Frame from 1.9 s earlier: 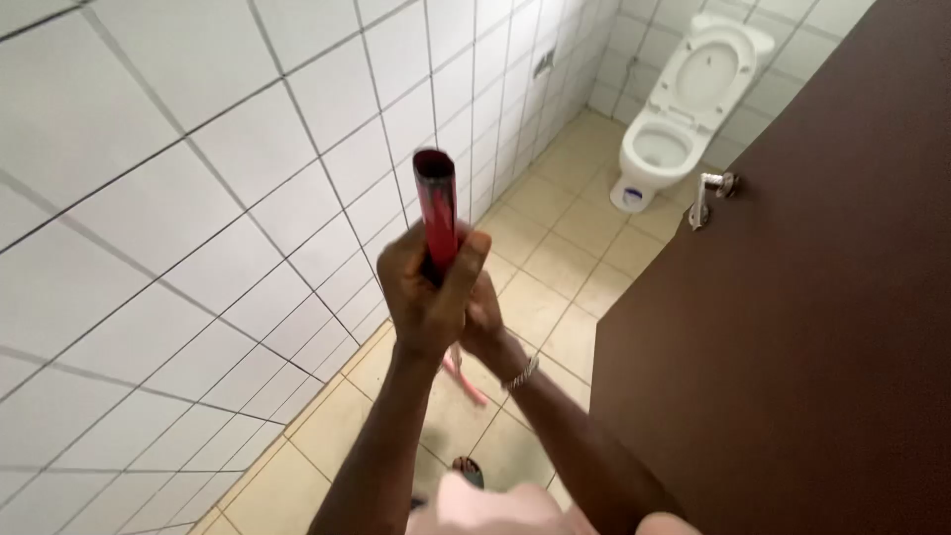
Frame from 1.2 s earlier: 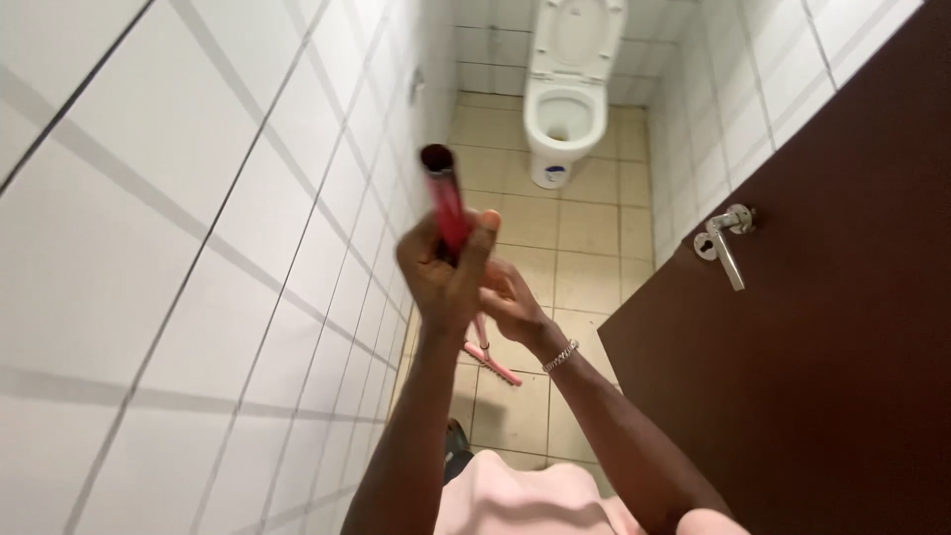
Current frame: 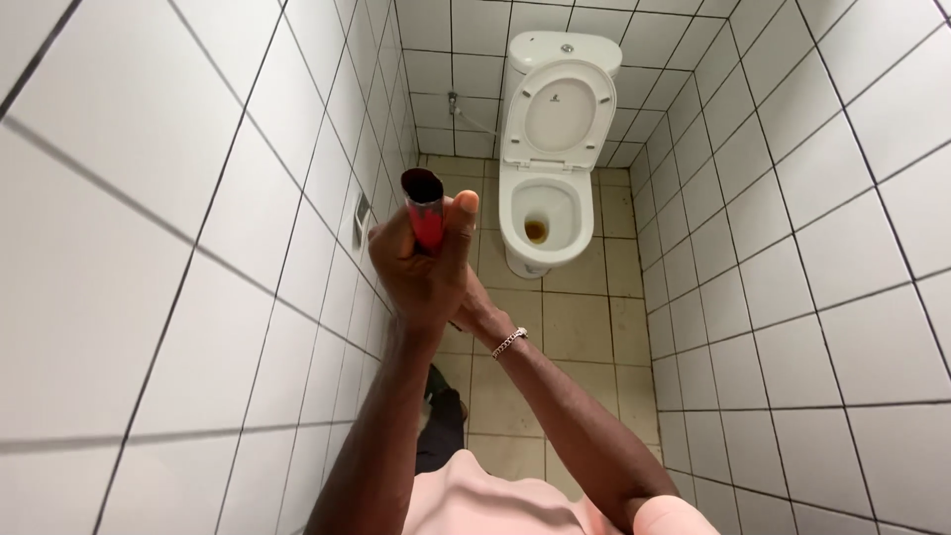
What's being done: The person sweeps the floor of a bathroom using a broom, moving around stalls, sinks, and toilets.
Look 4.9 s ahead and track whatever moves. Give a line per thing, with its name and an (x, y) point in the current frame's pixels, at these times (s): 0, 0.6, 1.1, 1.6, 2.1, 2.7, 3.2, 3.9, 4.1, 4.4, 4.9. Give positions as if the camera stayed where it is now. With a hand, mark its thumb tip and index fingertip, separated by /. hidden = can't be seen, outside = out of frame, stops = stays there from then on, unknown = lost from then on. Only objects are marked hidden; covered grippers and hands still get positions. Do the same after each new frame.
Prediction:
red-handled floor squeegee broom: (429, 241) (443, 35) outside outside outside outside outside outside outside outside outside
left hand: (469, 199)/(455, 229) outside outside outside outside outside outside outside outside outside outside
right hand: (412, 278)/(418, 257) (421, 96)/(431, 83) (510, 9)/(505, 13) (555, 23)/(561, 19) (553, 37)/(564, 35) (550, 34)/(568, 25) (552, 36)/(567, 29) (516, 59)/(516, 60) (490, 62)/(489, 68) (456, 75)/(454, 85) (450, 84)/(445, 91)

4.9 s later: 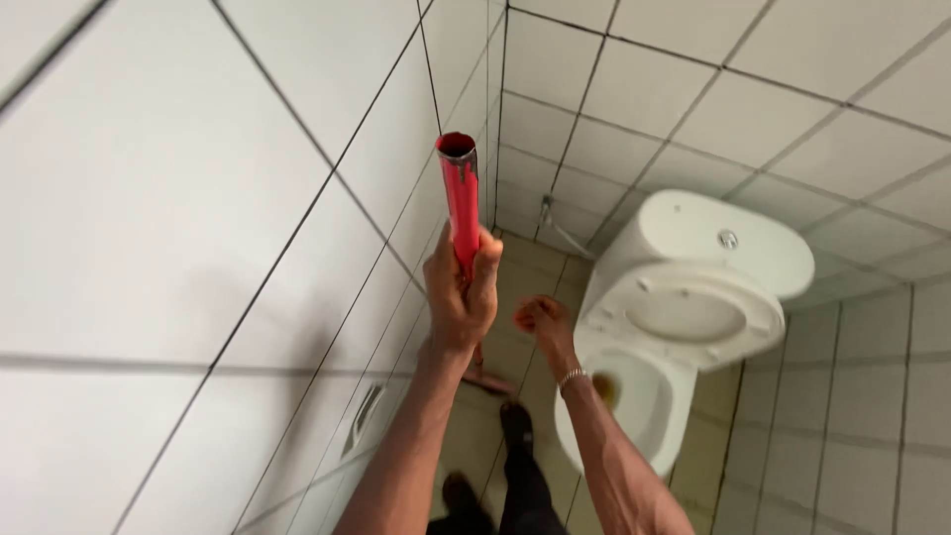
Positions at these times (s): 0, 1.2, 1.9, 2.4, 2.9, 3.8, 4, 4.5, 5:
red-handled floor squeegee broom: (467, 245) (518, 202) (511, 200) (515, 203) (512, 204) (517, 207) (516, 202) (509, 212) (527, 280)
left hand: (495, 242)/(489, 247) (521, 218)/(521, 225) (514, 214)/(514, 223) (520, 216)/(517, 224) (517, 218)/(515, 223) (522, 219)/(519, 227) (518, 218)/(519, 222) (517, 232)/(514, 235) (502, 270)/(510, 241)
right hand: (531, 304)/(522, 307) (541, 227)/(538, 226) (537, 217)/(531, 229) (537, 221)/(534, 232) (536, 221)/(538, 234) (533, 225)/(529, 233) (530, 225)/(526, 232) (534, 198)/(516, 211) (504, 298)/(499, 294)

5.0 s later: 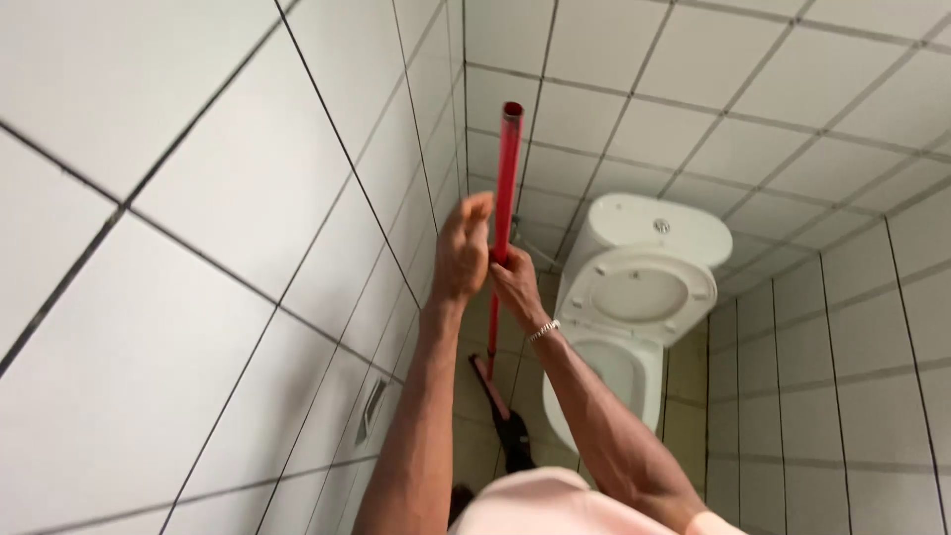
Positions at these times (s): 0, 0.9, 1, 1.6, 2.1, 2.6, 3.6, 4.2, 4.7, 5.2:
red-handled floor squeegee broom: (501, 245) (478, 261) (490, 261) (523, 276) (526, 268) (525, 295) (529, 261) (507, 264) (500, 264) (488, 265)
left hand: (481, 218)/(485, 203) (535, 247)/(513, 276) (539, 223)/(509, 265) (554, 237)/(545, 272) (558, 218)/(545, 266) (546, 213)/(532, 263) (561, 217)/(552, 254) (500, 215)/(505, 258) (497, 211)/(497, 257) (512, 212)/(511, 257)
right hand: (485, 260)/(480, 260) (461, 306)/(464, 297) (477, 296)/(480, 290) (514, 276)/(515, 276) (508, 282)/(510, 285) (501, 309)/(504, 310) (512, 275)/(512, 271) (486, 279)/(489, 274) (478, 283)/(485, 281) (469, 302)/(462, 288)

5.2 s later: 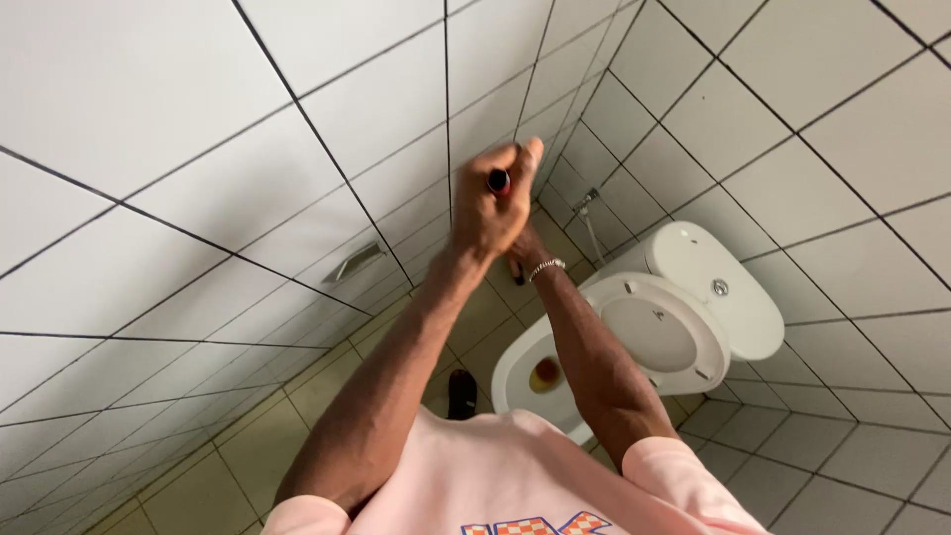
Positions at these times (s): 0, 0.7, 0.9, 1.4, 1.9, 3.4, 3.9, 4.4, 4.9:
red-handled floor squeegee broom: (505, 196) (483, 229) (451, 258) (445, 367) (376, 436) (304, 458) (302, 473) outside outside
left hand: (538, 146)/(510, 192) (513, 199)/(482, 246) (473, 245)/(442, 299) (444, 395)/(427, 427) (281, 488)/outside outside outside outside outside
right hand: (478, 224)/(482, 208) (454, 261)/(456, 250) (433, 284)/(442, 276) (456, 354)/(456, 344) (401, 387)/(384, 380) (336, 408)/(320, 411) (330, 422)/(327, 422) (254, 526)/(240, 534) outside

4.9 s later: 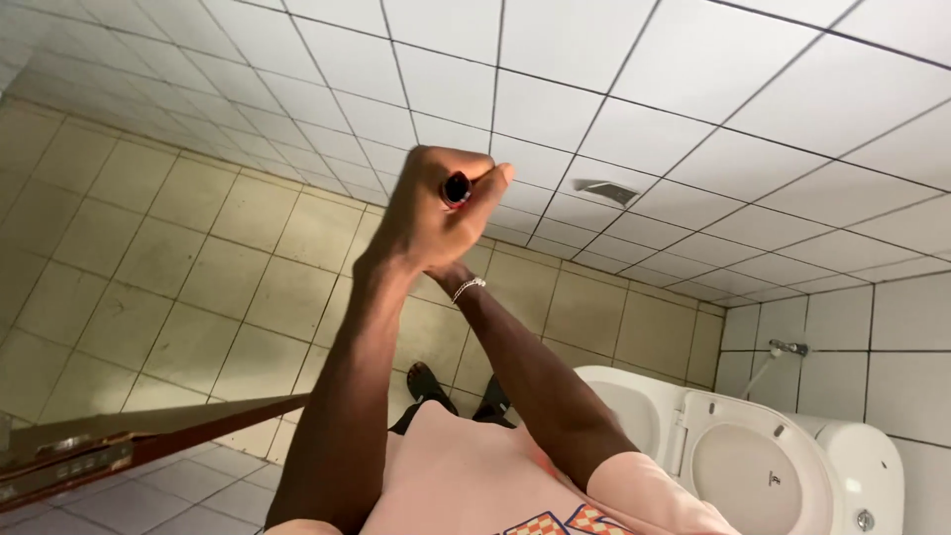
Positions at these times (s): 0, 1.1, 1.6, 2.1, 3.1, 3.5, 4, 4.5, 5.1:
red-handled floor squeegee broom: (458, 196) (883, 317) (763, 230) (755, 267) (514, 429) outside outside outside outside
left hand: (503, 173)/(449, 212) outside outside/(889, 148) (868, 230)/(803, 196) (606, 493)/(566, 435) outside outside outside outside
right hand: (402, 236)/(408, 212) (826, 309)/(818, 298) (712, 259)/(712, 258) (669, 250)/(693, 263) (521, 440)/(524, 434) (590, 466)/(593, 461) outside outside outside

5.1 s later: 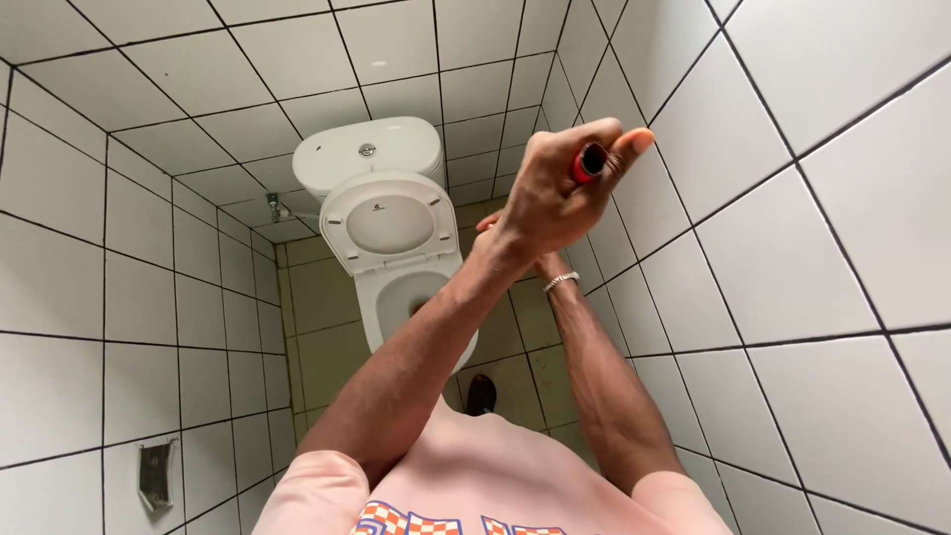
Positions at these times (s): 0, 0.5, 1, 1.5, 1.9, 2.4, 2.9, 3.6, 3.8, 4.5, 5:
red-handled floor squeegee broom: (580, 174) (554, 142) (574, 157) (555, 157) (523, 184) (534, 224) (607, 223) (609, 382) (649, 483) outside outside
left hand: (636, 145)/(583, 180) (606, 100)/(568, 140) (627, 109)/(587, 151) (603, 121)/(559, 140) (591, 71)/(544, 106) (597, 135)/(551, 157) (641, 228)/(584, 244) (641, 451)/(576, 444) outside outside outside
right hand: (492, 228)/(488, 223) (497, 199)/(494, 198) (510, 187)/(508, 186) (522, 154)/(516, 158) (506, 192)/(513, 200) (514, 221)/(517, 213) (527, 269)/(528, 261) (554, 402)/(565, 397) (549, 412)/(559, 400) outside/(581, 532) outside

